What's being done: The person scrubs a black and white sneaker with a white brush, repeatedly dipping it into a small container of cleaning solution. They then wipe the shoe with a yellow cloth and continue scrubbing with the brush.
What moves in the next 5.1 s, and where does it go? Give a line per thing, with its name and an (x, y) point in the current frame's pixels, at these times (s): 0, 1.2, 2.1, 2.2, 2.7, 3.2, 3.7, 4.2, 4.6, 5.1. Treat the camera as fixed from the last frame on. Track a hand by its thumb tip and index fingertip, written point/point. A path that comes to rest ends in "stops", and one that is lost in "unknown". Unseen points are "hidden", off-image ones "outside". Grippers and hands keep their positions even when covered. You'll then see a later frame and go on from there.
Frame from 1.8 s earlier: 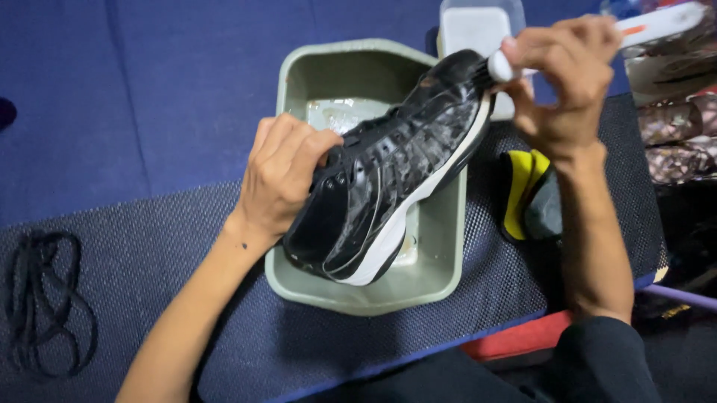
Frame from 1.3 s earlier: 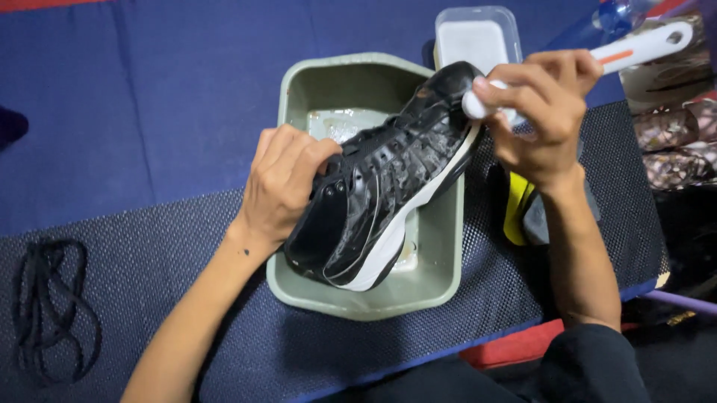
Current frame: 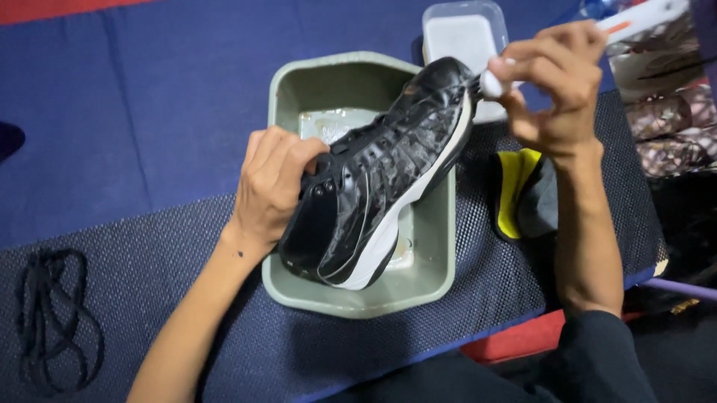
white brush with orange stripe: (583, 44) (592, 48) (591, 41) (573, 59) (582, 52) (583, 69) (553, 101) (536, 124) (535, 111) (567, 77)
right hand: (497, 95)/(489, 85) (491, 90)/(495, 95) (498, 95)/(492, 97) (501, 94)/(487, 92) (492, 120)/(487, 124) (478, 126)/(468, 140) (445, 164)/(456, 168) (433, 180)/(430, 188) (435, 168)/(455, 171) (473, 143)/(455, 155)

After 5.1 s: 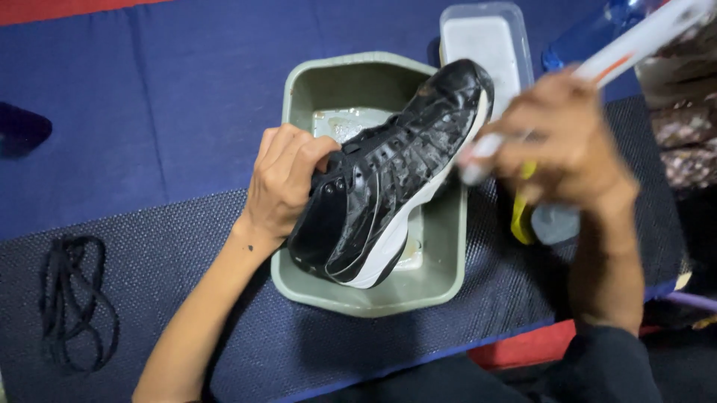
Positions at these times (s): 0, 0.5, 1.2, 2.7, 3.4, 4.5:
white brush with orange stripe: (583, 83) (609, 56) (596, 51) (575, 74) (557, 116) (585, 99)
right hand: (484, 147)/(465, 159) (511, 103)/(500, 101) (498, 86)/(484, 76) (475, 91)/(460, 75) (466, 101)/(486, 67) (488, 109)/(491, 73)

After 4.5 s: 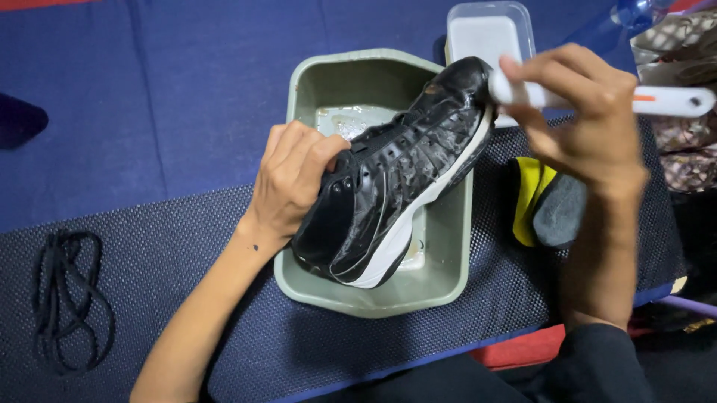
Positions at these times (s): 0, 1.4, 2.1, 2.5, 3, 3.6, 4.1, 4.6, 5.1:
white brush with orange stripe: (600, 96) (620, 61) (603, 60) (588, 59) (601, 62) (587, 68) (576, 95) stops
right hand: (499, 105)/(505, 68) (519, 93)/(510, 75) (501, 81)/(487, 67) (491, 83)/(481, 74) (512, 89)/(515, 84) (498, 67)/(502, 70) (486, 88)/(503, 83) (483, 93)/(496, 76) (487, 84)/(494, 70)

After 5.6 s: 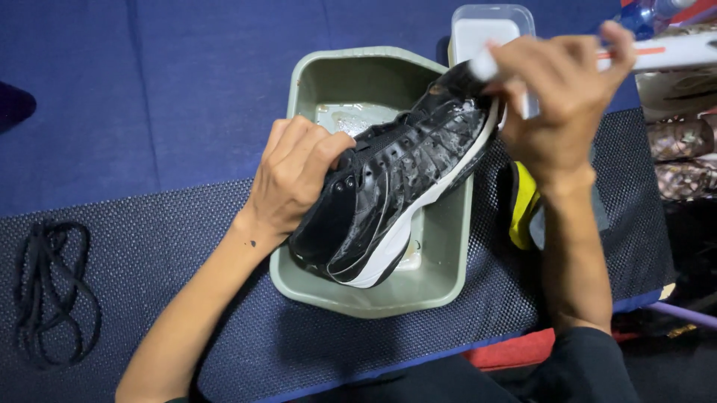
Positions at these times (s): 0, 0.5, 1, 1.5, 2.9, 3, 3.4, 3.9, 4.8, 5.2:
white brush with orange stripe: (599, 58) (588, 53) (552, 35) (552, 24) (583, 46) (594, 48) (601, 66) (604, 82) (642, 50) (633, 49)
black and white sneaker: (390, 177) (390, 176) (390, 178) (396, 178) (396, 178) (398, 174) (397, 178) (399, 174) (402, 170) (403, 170)
right hand: (497, 65)/(486, 49) (498, 69)/(477, 60) (487, 57)/(467, 53) (473, 71)/(458, 61) (516, 78)/(524, 67) (512, 90)/(523, 85) (522, 120)/(520, 121) (501, 157)/(517, 168) (530, 123)/(523, 113) (524, 91)/(518, 92)

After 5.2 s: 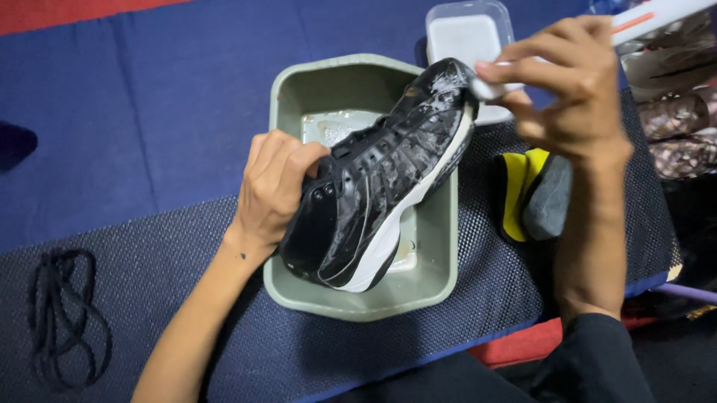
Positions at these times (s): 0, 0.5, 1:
white brush with orange stripe: (589, 44) (591, 71) (594, 77)
right hand: (491, 92)/(486, 94) (487, 80)/(471, 66) (492, 89)/(479, 75)

